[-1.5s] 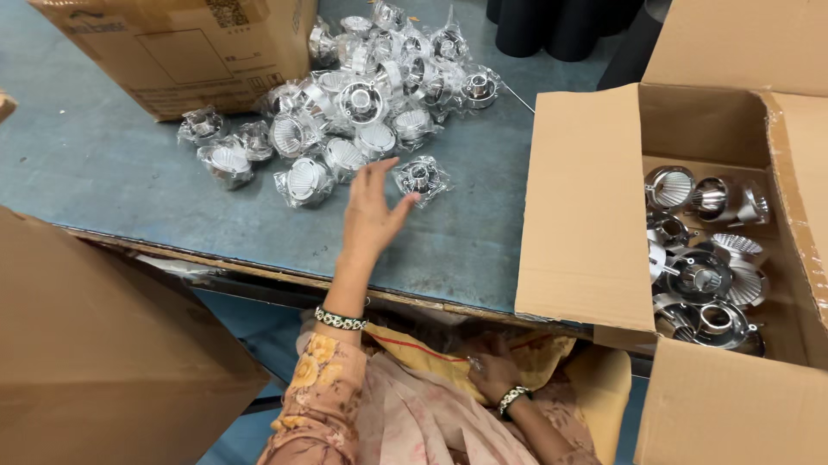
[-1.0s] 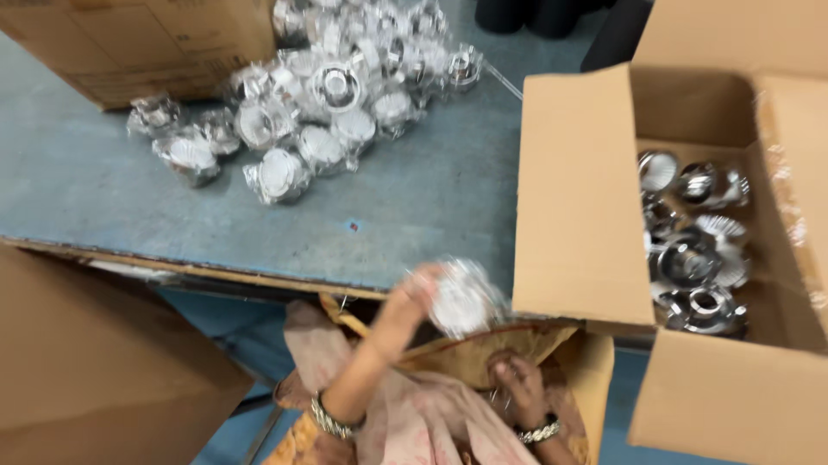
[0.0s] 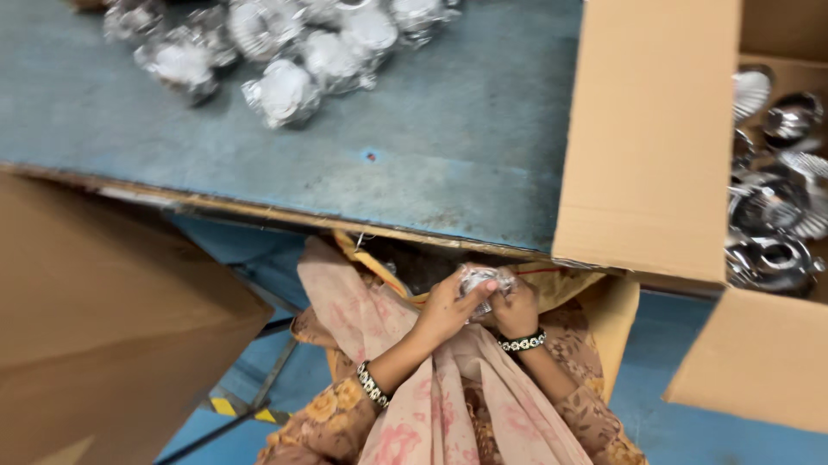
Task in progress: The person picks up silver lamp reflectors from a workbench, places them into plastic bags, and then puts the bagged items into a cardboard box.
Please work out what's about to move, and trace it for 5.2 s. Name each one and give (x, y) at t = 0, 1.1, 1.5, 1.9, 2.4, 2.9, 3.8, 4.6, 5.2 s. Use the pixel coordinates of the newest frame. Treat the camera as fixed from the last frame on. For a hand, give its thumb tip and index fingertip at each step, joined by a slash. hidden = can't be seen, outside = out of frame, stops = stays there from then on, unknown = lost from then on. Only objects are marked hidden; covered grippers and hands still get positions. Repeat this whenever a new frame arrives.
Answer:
silver lamp reflector: (483, 284) (464, 281) (463, 282) (469, 279) (473, 283) (457, 291) (467, 290) (476, 290) (457, 275)
clear plastic bag: (483, 284) (464, 281) (463, 282) (469, 282) (473, 286) (462, 294) (476, 293) (489, 297) (478, 289)
left hand: (493, 285)/(489, 281) (476, 274)/(463, 285) (478, 279)/(457, 291) (454, 264)/(468, 276) (462, 268)/(468, 281) (453, 262)/(467, 279) (448, 260)/(477, 272) (474, 279)/(483, 276) (447, 260)/(456, 279)
right hand: (490, 282)/(490, 276) (466, 289)/(469, 288) (470, 285)/(471, 284) (494, 277)/(508, 278) (475, 290)/(477, 289) (493, 287)/(482, 286) (504, 275)/(504, 267) (511, 274)/(503, 272) (513, 271)/(521, 284)

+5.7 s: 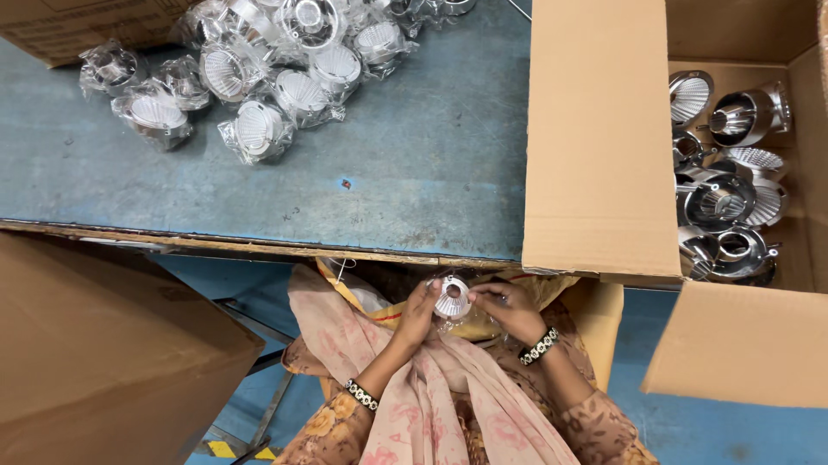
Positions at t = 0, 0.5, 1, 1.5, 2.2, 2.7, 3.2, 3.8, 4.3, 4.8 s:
silver lamp reflector: (452, 297) (469, 311) (752, 253) (731, 238) stops
clear plastic bag: (454, 310) (451, 306) (482, 303) (494, 299) (444, 276) hidden hidden hidden hidden hidden
yellow woven sack: (440, 297) (440, 297) (440, 297) (440, 297) (453, 301) (459, 302) (448, 298) stops
left hand: (434, 282)/(442, 291) (439, 285)/(454, 289) (461, 279)/(477, 276) (467, 287)/(479, 267) (455, 287)/(461, 273) (461, 283)/(470, 262) (426, 309)/(421, 304) (448, 325)/(452, 303) (350, 250)/(368, 215) (127, 49)/(80, 43)
right hand: (472, 297)/(473, 292) (494, 330)/(500, 309) (752, 292)/(786, 286) (558, 357)/(558, 337) (479, 286)/(487, 278) (513, 360)/(518, 352) (510, 417)/(517, 405) (524, 410)/(537, 405) (493, 381)/(502, 376) (478, 339)/(482, 335)

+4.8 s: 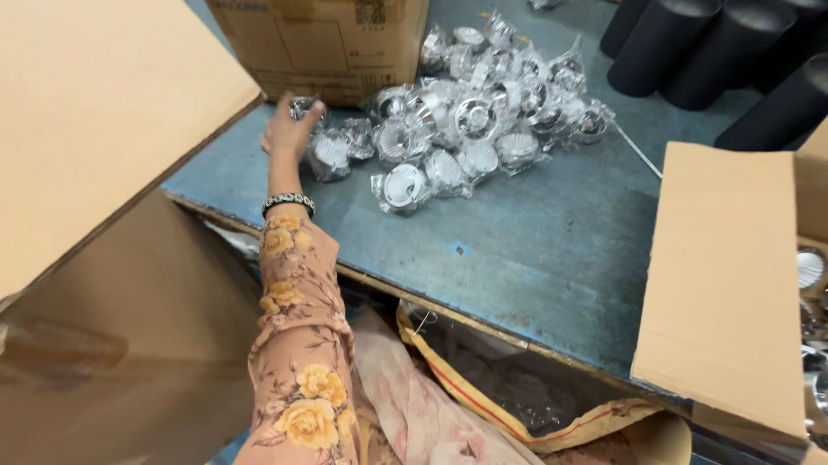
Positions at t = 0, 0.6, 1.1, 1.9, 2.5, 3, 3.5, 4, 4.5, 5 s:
silver lamp reflector: (404, 186) (404, 186) (453, 244) (584, 427) (564, 449) (553, 426) (549, 422) (587, 437) (602, 453) outside
silver lamp reflector: (397, 139) (477, 157) (541, 200) stops
silver lamp reflector: (329, 152) (423, 167) (444, 205) stops
silver lamp reflector: (304, 110) (408, 119) (427, 148) stops
silver lamp reflector: (358, 137) (439, 144) (458, 164) stops
clear plastic bag: (404, 186) (404, 186) (457, 247) (580, 426) (564, 453) (563, 425) (542, 427) (583, 437) (586, 454) (537, 376)
clear plastic bag: hidden (478, 158) (541, 200) stops
yellow woven sack: (511, 385) (511, 385) (514, 395) (595, 404) stops
left hand: (323, 106)/(289, 93) (434, 122)/(410, 107) (447, 289)/(448, 233) outside/(564, 409) outside/(593, 410) outside/(548, 400) (526, 390)/(532, 379) outside/(581, 409) outside/(595, 411) (502, 382)/(522, 373)
right hand: (534, 446)/(538, 443) (505, 411)/(502, 403) (478, 379)/(473, 377) (590, 433)/(600, 412) (577, 458)/(588, 456) (599, 449)/(600, 451) outside (609, 456)/(617, 450) outside/(613, 464) outside

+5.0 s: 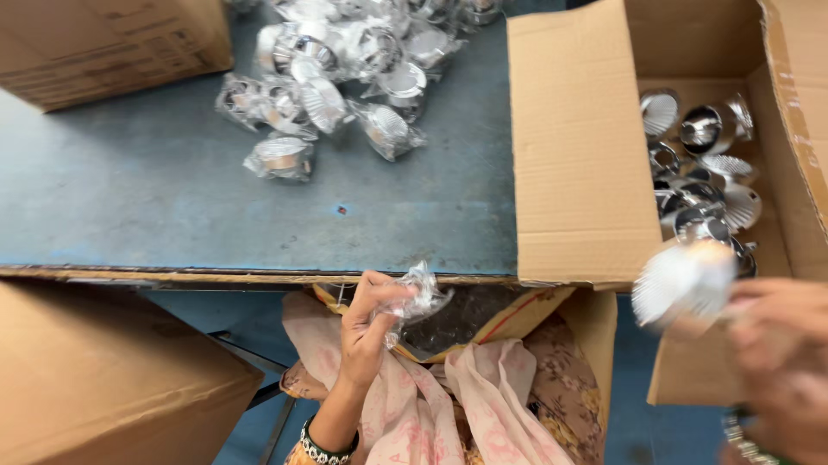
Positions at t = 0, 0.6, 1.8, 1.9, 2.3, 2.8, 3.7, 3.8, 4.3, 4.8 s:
silver lamp reflector: (683, 284) (654, 91) stops
silver lamp reflector: (387, 129) (387, 129) (451, 316) (451, 317) (452, 327) (450, 345) (451, 351) (446, 356) (456, 380) (472, 375)
clear plastic bag: (417, 297) (366, 246) hidden hidden hidden hidden hidden hidden hidden hidden
clear plastic bag: (387, 129) (387, 129) (451, 316) (451, 317) (452, 329) (459, 345) (455, 351) (449, 356) (459, 380) (459, 365)
left hand: (391, 315)/(405, 299) (368, 230)/(374, 226) (453, 342)/(435, 316) (454, 342)/(435, 319) (472, 362)/(445, 326) (470, 376)/(454, 311) (464, 383)/(461, 314) (456, 386)/(458, 317) (459, 410)/(468, 347) (448, 392)/(453, 344)
right hand: (747, 314)/(744, 309) (548, 368)/(545, 334) (464, 342)/(475, 316) (458, 343)/(471, 315) (480, 334)/(478, 323) (493, 343)/(490, 343) (475, 365)/(474, 337) (463, 377)/(465, 345) (469, 413)/(479, 383) (483, 409)/(500, 388)

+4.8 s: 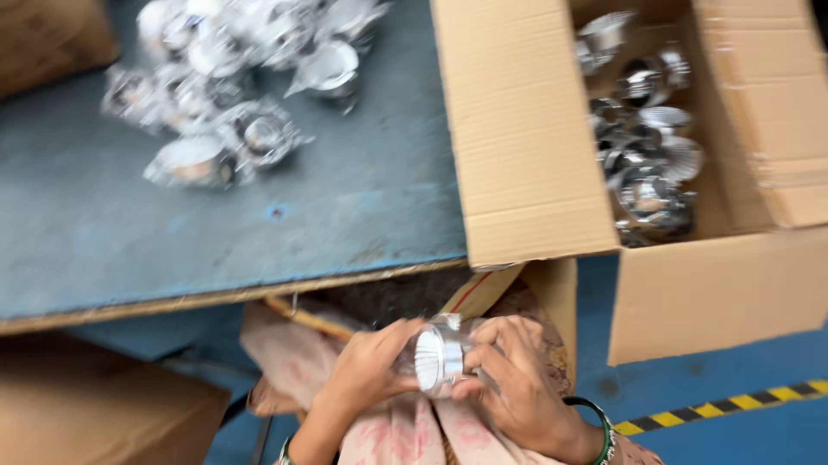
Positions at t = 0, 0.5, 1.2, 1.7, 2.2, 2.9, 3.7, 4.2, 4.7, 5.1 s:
silver lamp reflector: (440, 358) (699, 79) (611, 76) stops
silver lamp reflector: (263, 134) (263, 134) (263, 134) (263, 134) (297, 146) (406, 273) (408, 299) (427, 300) (420, 318) (428, 319)
clear plastic bag: (427, 349) (387, 296) (302, 239) (244, 185) hidden hidden hidden hidden hidden hidden
clear plastic bag: (263, 134) (263, 134) (263, 134) (263, 134) (301, 142) (407, 277) (408, 299) (423, 301) (417, 319) (427, 321)
left hand: (422, 375)/(421, 326) (380, 299)/(386, 276) (305, 227)/(294, 216) (235, 172)/(232, 132) (304, 180)/(298, 136) (395, 286)/(387, 264) (395, 288)/(392, 271) (400, 306)/(389, 292) (398, 299)/(395, 296) (407, 306)/(403, 297)
right hand: (454, 391)/(470, 367) (681, 148)/(707, 132) (372, 352)/(354, 340) (379, 384)/(370, 372) (396, 290)/(391, 272) (417, 306)/(410, 229) (404, 330)/(402, 247) (419, 334)/(422, 249) (413, 349)/(412, 277) (427, 342)/(413, 281)

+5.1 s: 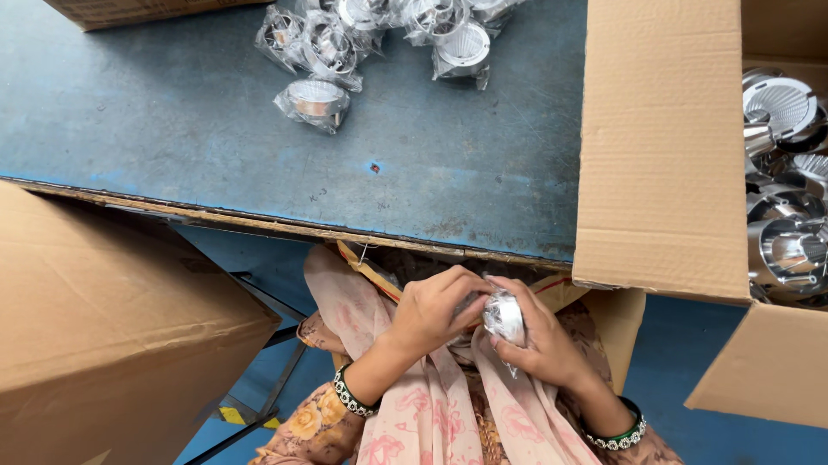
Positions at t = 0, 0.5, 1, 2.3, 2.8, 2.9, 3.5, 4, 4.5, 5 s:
silver lamp reflector: (503, 316) (514, 311) (527, 323) (482, 299) (511, 312) (502, 328) outside outside stops
clear plastic bag: (502, 319) (506, 308) (487, 306) (456, 298) (471, 306) (451, 321) (483, 299) (476, 292) hidden hidden
left hand: (486, 299)/(484, 288) (492, 292)/(492, 286) (472, 281)/(473, 283) (449, 274)/(451, 270) (473, 343)/(470, 270) (458, 319)/(459, 289) (470, 282)/(465, 272) (487, 289)/(489, 278) (483, 304)/(497, 284) (458, 295)/(459, 289)
right hand: (494, 339)/(493, 276) (503, 333)/(522, 264) (493, 333)/(554, 293) (502, 307)/(503, 296) (534, 309)/(537, 304) (530, 328)/(535, 323) outside (729, 258)/(765, 245) (753, 311)/(763, 305) (730, 323)/(733, 320)

